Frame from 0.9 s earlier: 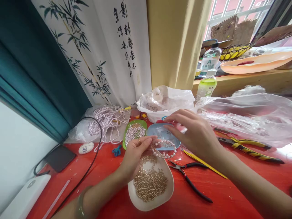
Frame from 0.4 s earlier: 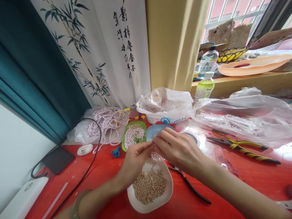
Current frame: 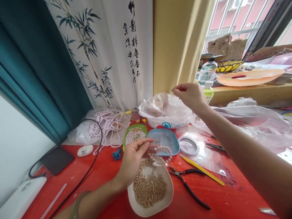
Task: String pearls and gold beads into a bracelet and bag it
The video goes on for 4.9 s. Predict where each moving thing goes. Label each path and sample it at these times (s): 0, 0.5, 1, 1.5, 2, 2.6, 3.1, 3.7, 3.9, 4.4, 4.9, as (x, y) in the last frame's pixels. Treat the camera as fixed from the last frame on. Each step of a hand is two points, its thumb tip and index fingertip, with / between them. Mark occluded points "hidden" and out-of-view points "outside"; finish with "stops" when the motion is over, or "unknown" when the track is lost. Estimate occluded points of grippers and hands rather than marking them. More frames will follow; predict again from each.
pearl bracelet in small clear bag: (160, 155) (164, 164) (165, 167) (166, 215) outside outside stops
left hand: (150, 142)/(153, 140) (157, 147)/(161, 146) (157, 147)/(160, 145) (174, 176)/(175, 177) outside outside outside outside outside outside outside
right hand: (175, 93)/(172, 94) (167, 106)/(169, 107) (181, 105)/(179, 99) (183, 186)/(176, 192) outside outside outside outside outside outside outside

